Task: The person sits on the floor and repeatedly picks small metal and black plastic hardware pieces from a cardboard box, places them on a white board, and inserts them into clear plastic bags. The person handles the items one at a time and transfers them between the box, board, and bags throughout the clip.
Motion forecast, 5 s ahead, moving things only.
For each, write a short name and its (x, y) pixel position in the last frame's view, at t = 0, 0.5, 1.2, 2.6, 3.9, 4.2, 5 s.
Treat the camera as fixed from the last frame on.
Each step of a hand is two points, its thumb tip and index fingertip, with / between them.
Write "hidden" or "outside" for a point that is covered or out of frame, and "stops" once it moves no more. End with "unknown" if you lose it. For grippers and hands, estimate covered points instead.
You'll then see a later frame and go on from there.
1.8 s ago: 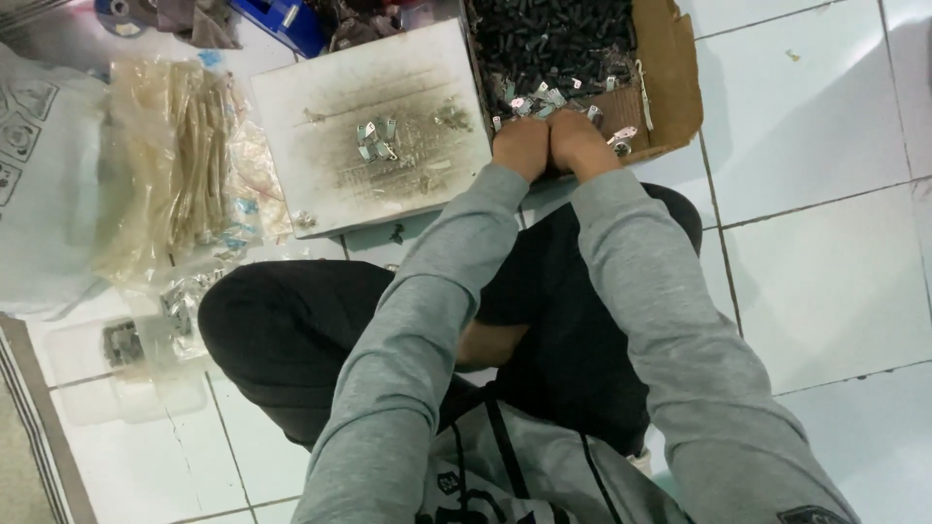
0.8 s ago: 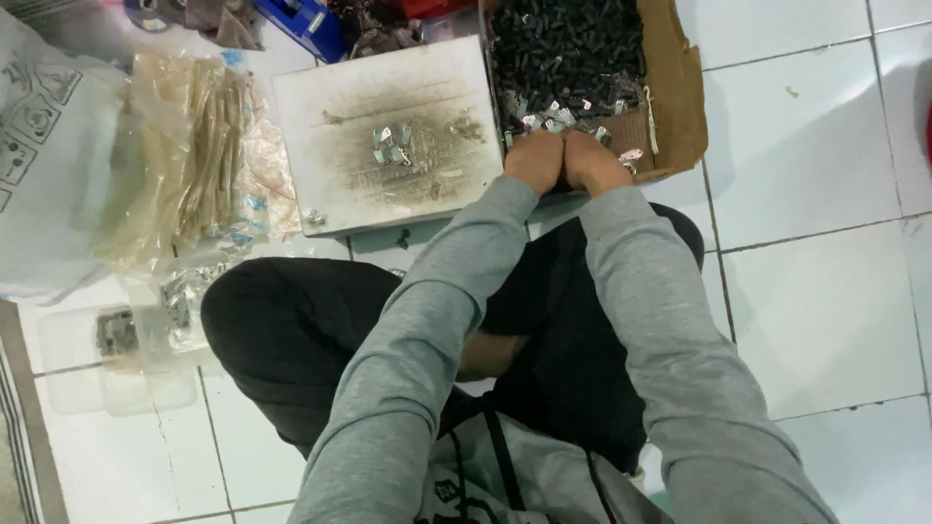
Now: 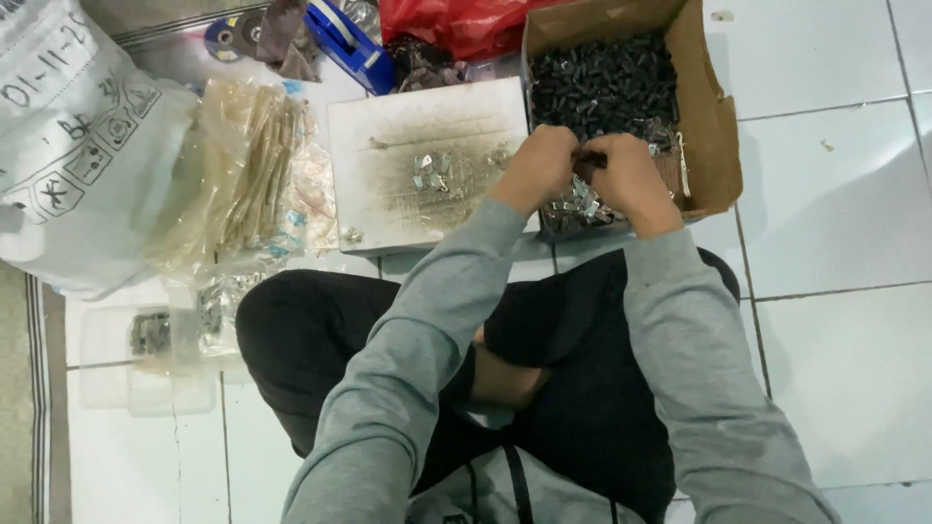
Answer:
left hand: (567, 150)/(564, 171) (443, 168)/(456, 156) (423, 194)/(417, 170) (591, 171)/(587, 182) (551, 155)/(562, 146) (448, 155)/(457, 134) (400, 185)/(403, 166)
right hand: (588, 170)/(578, 153) (471, 172)/(462, 161) (461, 175)/(450, 156) (606, 181)/(609, 175) (576, 156)/(575, 144) (476, 150)/(470, 139) (446, 176)/(435, 145)

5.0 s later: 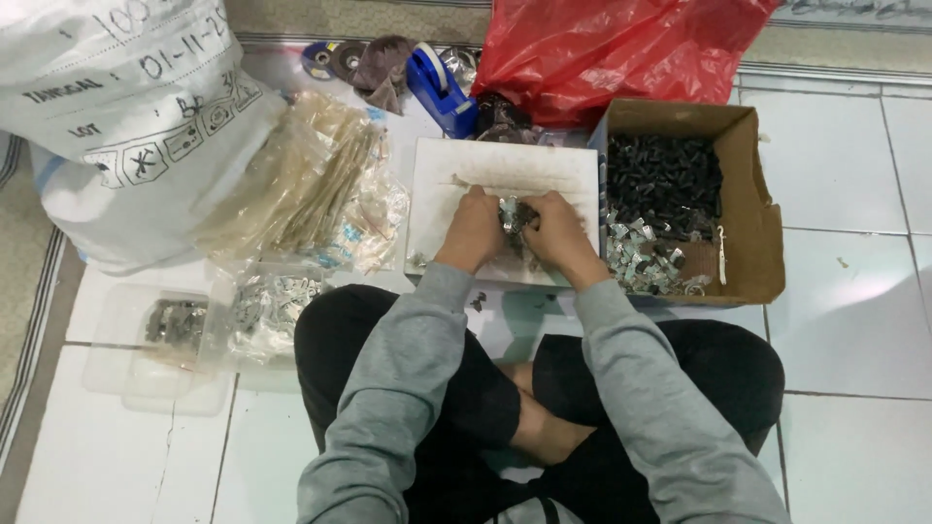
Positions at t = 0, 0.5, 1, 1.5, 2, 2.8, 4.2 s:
bunch of small silver metal clips: (514, 217) (524, 216) (524, 216) (524, 216) (524, 216) (534, 218) (535, 218)
left hand: (491, 228)/(494, 213) (624, 235)/(636, 220) (638, 252)/(641, 261) (658, 251)/(653, 263) (675, 247)/(666, 250) (504, 226)/(502, 202) (384, 223)/(389, 216)
right hand: (530, 229)/(523, 200) (672, 249)/(672, 235) (670, 269)/(667, 269) (671, 263)/(665, 262) (681, 265)/(674, 255) (557, 239)/(563, 207) (549, 234)/(544, 201)

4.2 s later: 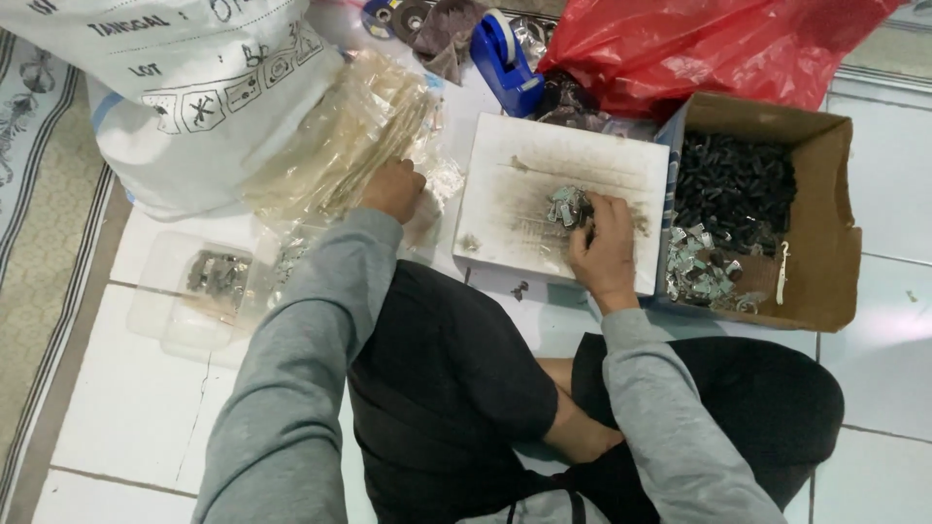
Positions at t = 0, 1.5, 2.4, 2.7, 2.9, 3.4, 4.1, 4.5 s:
small clear plastic bag: hidden (471, 154) (578, 183) (579, 189) (581, 207) (583, 215) (570, 216) (534, 213)
bunch of small silver metal clips: (568, 207) (590, 215) (587, 220) (587, 220) (587, 220) (587, 220) (587, 220) (565, 212)
left hand: (407, 194)/(413, 187) (474, 171)/(469, 166) (575, 195)/(567, 195) (585, 206)/(578, 204) (584, 201)/(591, 178) (596, 240)/(609, 189) (563, 213)/(562, 180) (530, 227)/(533, 195)
right hand: (583, 226)/(582, 191) (604, 225)/(616, 199) (597, 191)/(591, 194) (593, 201)/(590, 193) (585, 213)/(582, 201) (597, 215)/(598, 202) (603, 207)/(606, 193) (547, 238)/(564, 196)

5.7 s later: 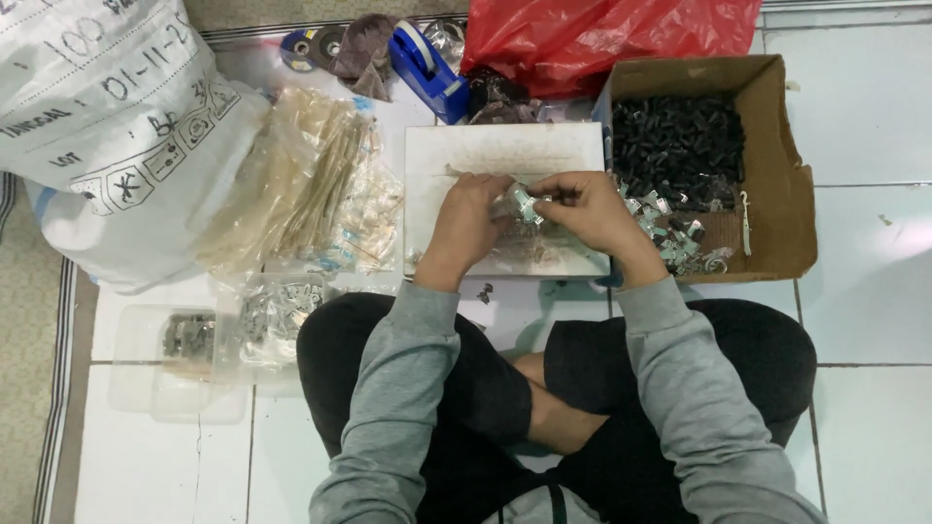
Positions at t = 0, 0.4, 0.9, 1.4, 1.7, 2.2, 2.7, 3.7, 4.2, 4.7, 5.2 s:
small clear plastic bag: (510, 221) (521, 222) (527, 221) (525, 221) (501, 210) (500, 208) (501, 210) (483, 205) (494, 206) stops
bunch of small silver metal clips: (527, 205) (539, 215) (533, 218) (532, 233) (520, 206) (509, 205) (509, 209) (519, 207) (523, 206) (509, 205) (522, 206)
left hand: (507, 220)/(511, 179) (516, 226)/(524, 186) (527, 233)/(530, 194) (519, 223)/(517, 188) (494, 210)/(481, 180) (497, 215)/(487, 181) (503, 212)/(496, 175) (495, 209)/(481, 181) (497, 216)/(489, 184) stops
right hand: (536, 211)/(530, 191) (550, 219)/(541, 205) (536, 205)/(539, 189) (536, 199)/(537, 157) (542, 231)/(553, 195) (523, 204)/(513, 187) (519, 214)/(499, 200) (511, 217)/(507, 209) (509, 231)/(527, 187) (527, 213)/(523, 201) (547, 193)/(541, 173)

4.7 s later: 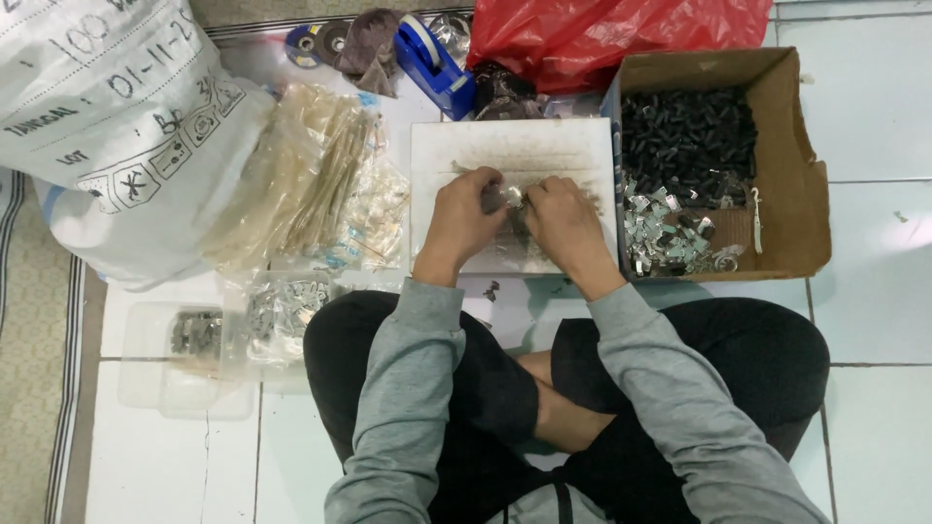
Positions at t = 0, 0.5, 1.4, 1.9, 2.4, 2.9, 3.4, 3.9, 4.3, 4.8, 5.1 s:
small clear plastic bag: (501, 204) (505, 205) (522, 207) (521, 208) (522, 208) (521, 206) (523, 207) (511, 199) (484, 189) (450, 190) (446, 183)
bunch of small silver metal clips: (514, 199) (528, 201) (529, 212) (529, 217) (530, 217) (529, 217) (532, 218) (533, 201) (533, 201) (516, 195) (520, 201)
left hand: (504, 211)/(499, 180) (503, 210)/(500, 177) (515, 216)/(515, 177) (516, 212)/(514, 174) (517, 214)/(514, 177) (516, 214)/(514, 176) (519, 214)/(515, 178) (515, 200)/(504, 169) (502, 186)/(483, 164) (461, 201)/(443, 172) (457, 188)/(440, 169)
right hand: (532, 208)/(528, 196) (553, 187)/(547, 168) (538, 190)/(535, 168) (536, 192)/(535, 174) (532, 196)/(534, 177) (539, 202)/(529, 181) (545, 192)/(534, 176) (616, 177)/(611, 154) (727, 233)/(749, 237) (507, 200)/(535, 161) (453, 172)/(446, 126)

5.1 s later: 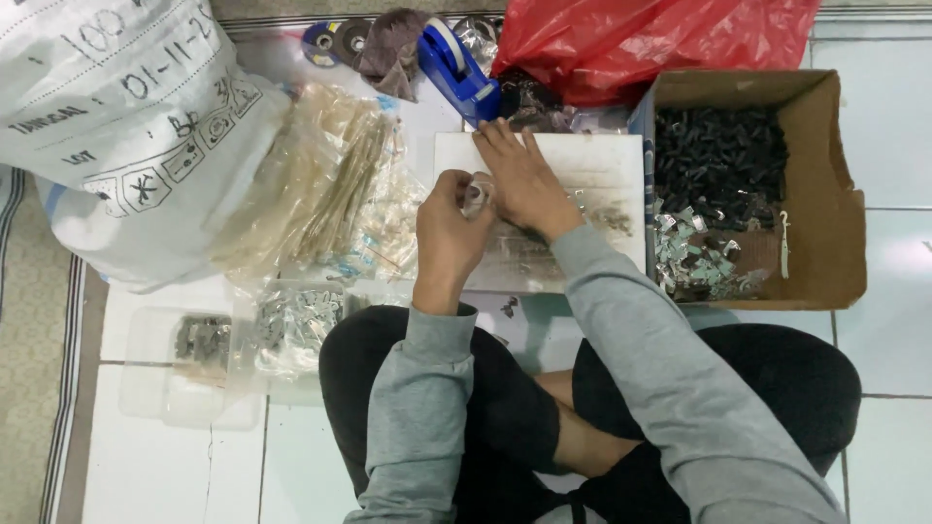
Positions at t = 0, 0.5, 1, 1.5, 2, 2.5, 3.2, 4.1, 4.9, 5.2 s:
small clear plastic bag: (479, 196) (514, 223) (529, 222) (529, 222) (534, 225) (545, 234) (504, 212) (545, 230) (553, 239) (553, 240)
bunch of small silver metal clips: (554, 218) (560, 229) (545, 232) (551, 226) (557, 229) (556, 242) (543, 235) (559, 229) (560, 253) (559, 256)
left hand: (491, 203)/(472, 182) (518, 226)/(504, 195) (522, 234)/(516, 199) (522, 232)/(524, 195) (525, 233)/(525, 197) (537, 241)/(540, 204) (517, 215)/(508, 182) (540, 239)/(543, 204) stops
right hand: (481, 182)/(475, 134) (565, 251)/(583, 192) (547, 230)/(545, 212) (545, 237)/(545, 213) (565, 221)/(560, 206) (547, 226)/(553, 202) (555, 254)/(554, 232) (560, 227)/(562, 217) (572, 221)/(561, 199) (567, 213)/(556, 185)

